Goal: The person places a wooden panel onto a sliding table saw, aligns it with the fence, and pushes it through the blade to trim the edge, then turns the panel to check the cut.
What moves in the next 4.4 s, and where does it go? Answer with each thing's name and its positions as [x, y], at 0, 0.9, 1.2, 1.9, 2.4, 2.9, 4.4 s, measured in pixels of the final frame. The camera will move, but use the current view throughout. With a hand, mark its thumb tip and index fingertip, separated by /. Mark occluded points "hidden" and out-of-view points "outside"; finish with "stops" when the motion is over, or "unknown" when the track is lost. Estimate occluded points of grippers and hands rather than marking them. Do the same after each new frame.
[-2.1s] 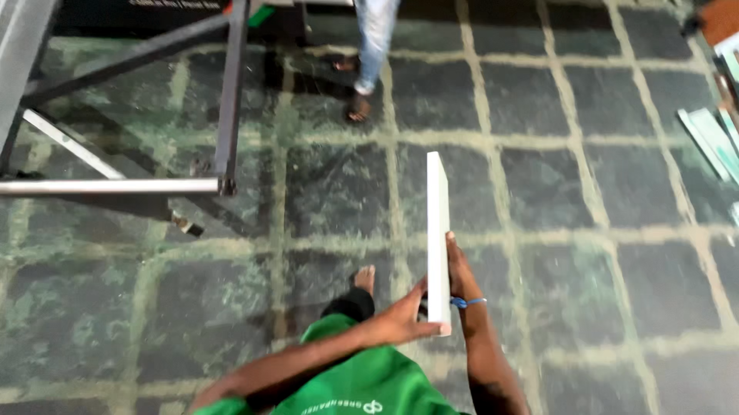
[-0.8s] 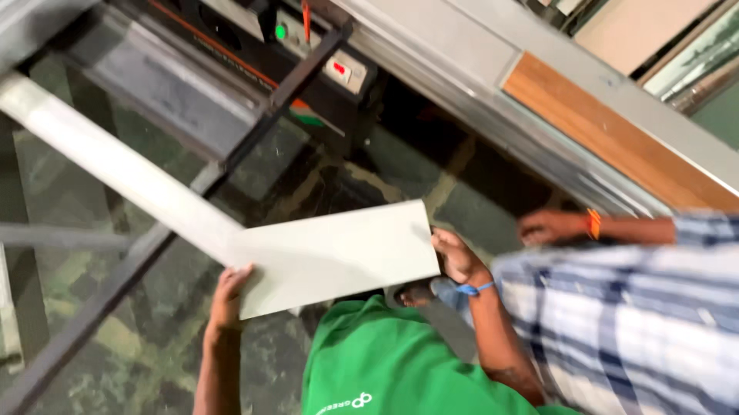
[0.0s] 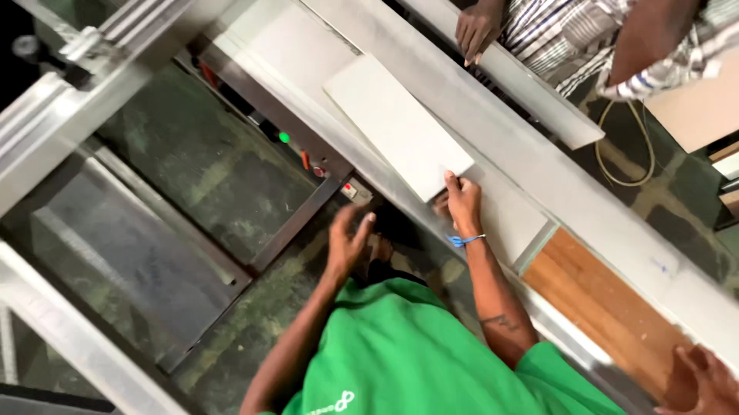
white rectangular wooden panel: [398, 127] outside outside outside outside stops
aluminium sliding saw table with crosscut fence: [473, 161] [473, 161] [473, 161] [419, 129] [422, 135] [420, 132] [418, 120]
left hand: [372, 217]/[364, 203] [380, 49]/[345, 12] [364, 45]/[346, 9] [200, 24]/outside [185, 24]/outside [190, 29]/outside [177, 29]/outside
right hand: [447, 175]/[443, 192] [402, 55]/[386, 37] [387, 27]/[375, 11] [378, 16]/[364, 1] [374, 16]/outside stops

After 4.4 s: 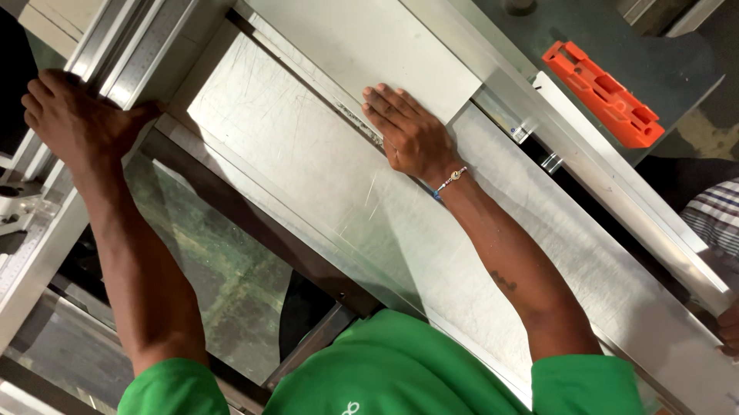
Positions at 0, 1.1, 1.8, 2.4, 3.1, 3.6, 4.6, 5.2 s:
white rectangular wooden panel: [369, 44] [366, 19] [362, 220] [382, 296] [459, 347] [467, 346] [456, 371] [443, 364]
aluminium sliding saw table with crosscut fence: [445, 242] [441, 243] [539, 303] stops
left hand: [141, 116]/[66, 95] [156, 95]/[63, 78] [276, 228]/[214, 205] [348, 320]/[363, 304] [440, 345]/[456, 341] [436, 338]/[437, 318] [423, 331]/[422, 318] [408, 311]/[404, 313]
right hand: [388, 123]/[364, 103] [394, 124]/[367, 99] [337, 309]/[341, 279] [392, 382]/[397, 350] outside/[446, 401] outside/[454, 407] outside outside

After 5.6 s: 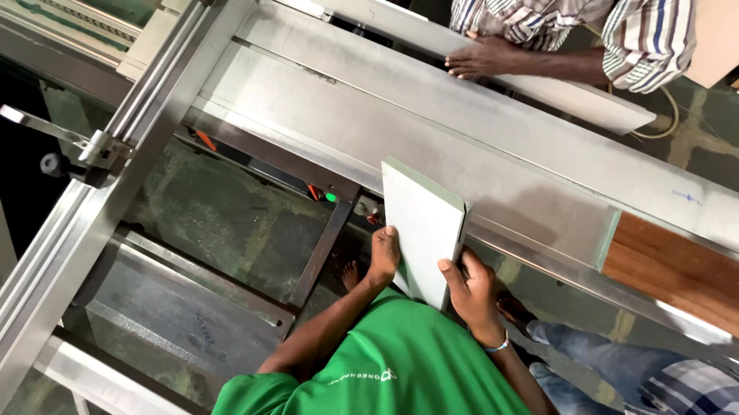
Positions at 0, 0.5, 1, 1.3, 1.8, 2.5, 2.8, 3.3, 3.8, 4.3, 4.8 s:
white rectangular wooden panel: [423, 231] [420, 228] [417, 227] [416, 224] [415, 223] [416, 201] [422, 199] [431, 225] [436, 234] [432, 239] [423, 233]
left hand: [390, 225]/[405, 243] [388, 224]/[403, 244] [387, 222]/[400, 241] [386, 221]/[409, 227] [383, 223]/[408, 217] [392, 217]/[415, 214] [400, 218]/[419, 211] [395, 220]/[410, 217] [404, 226]/[422, 216] [398, 227]/[419, 240] [391, 227]/[416, 217]
right hand: [442, 260]/[444, 247] [440, 258]/[442, 247] [439, 255]/[443, 245] [439, 253]/[441, 243] [456, 244]/[463, 222] [473, 244]/[477, 223] [477, 242]/[482, 224] [492, 245]/[497, 234] [487, 252]/[494, 241] [478, 253]/[483, 243] [469, 249]/[474, 238]

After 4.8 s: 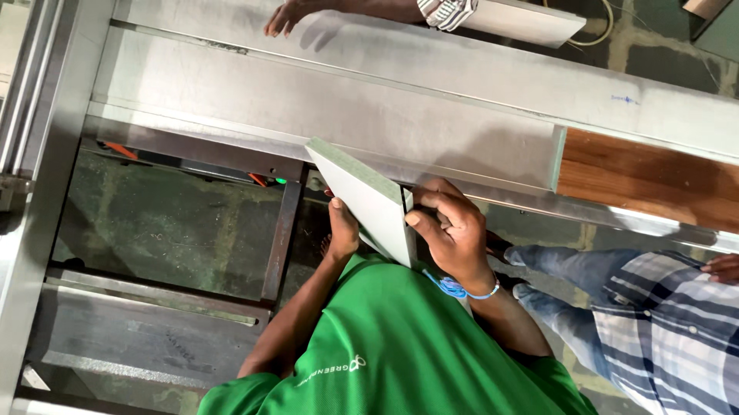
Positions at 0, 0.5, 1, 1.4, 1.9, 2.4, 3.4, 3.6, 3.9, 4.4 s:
white rectangular wooden panel: [365, 202] [356, 194] [335, 195] [327, 198] [314, 154] [273, 101] outside outside stops
aluminium sliding saw table with crosscut fence: [381, 98] [381, 98] [381, 98] [381, 98] [381, 98] [381, 98] [303, 88] [300, 100] [301, 103] [306, 106]
left hand: [333, 202]/[360, 184] [325, 193]/[352, 182] [306, 201]/[327, 185] [294, 207]/[317, 193] [317, 184]/[311, 179] [306, 139]/[263, 134] [96, 131]/[6, 116] [74, 154]/[7, 160] [73, 153]/[6, 162] [71, 155]/outside
right hand: [408, 213]/[411, 199] [406, 218]/[401, 197] [399, 265]/[399, 254] [396, 266]/[402, 251] [375, 159]/[375, 154] [325, 147]/[308, 135] [233, 49]/[211, 41] [227, 48]/[204, 41] stops

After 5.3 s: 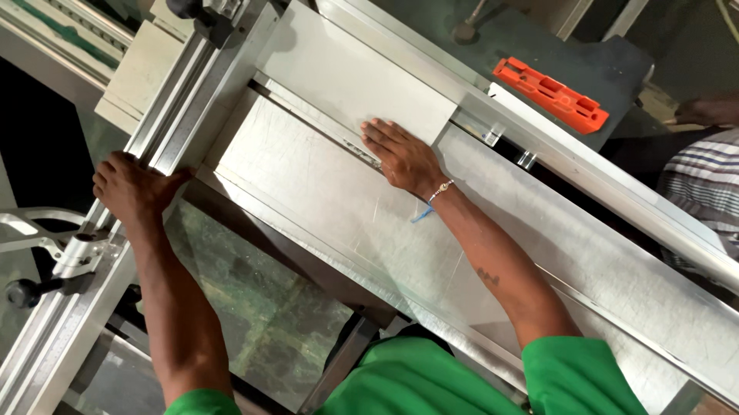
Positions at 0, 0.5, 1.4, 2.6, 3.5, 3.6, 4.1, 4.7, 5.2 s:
white rectangular wooden panel: [356, 78] [352, 87] [378, 205] [407, 396] [418, 391] [413, 390] [398, 392] [389, 377] [384, 370]
aluminium sliding saw table with crosscut fence: [439, 231] [443, 234] [524, 259] stops
left hand: [190, 174]/[128, 166] [186, 177]/[121, 169] [346, 274]/[302, 259] [381, 399]/[415, 391] [387, 402]/[408, 379] [381, 406]/[401, 379] outside/[379, 395] [361, 399]/[368, 378] [363, 385]/[371, 376]
right hand: [387, 152]/[364, 134] [385, 157]/[361, 137] [370, 298]/[368, 267] outside outside outside outside outside outside

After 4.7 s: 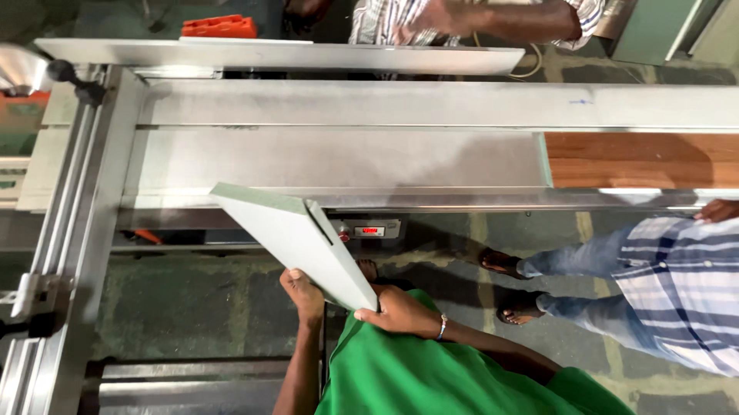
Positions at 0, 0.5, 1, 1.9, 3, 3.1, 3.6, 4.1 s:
left hand: [294, 275]/[307, 278] [294, 271]/[310, 277] [292, 276]/[313, 277] [294, 269]/[316, 270] [296, 266]/[319, 262] [296, 266]/[318, 264] [298, 282]/[317, 276] [305, 268]/[322, 266]
right hand: [359, 314]/[355, 294] [358, 311]/[352, 287] [357, 312]/[357, 293] [358, 310]/[357, 289] [354, 307]/[356, 290] [355, 307]/[356, 289] [386, 251]/[362, 229] [338, 282]/[337, 257]

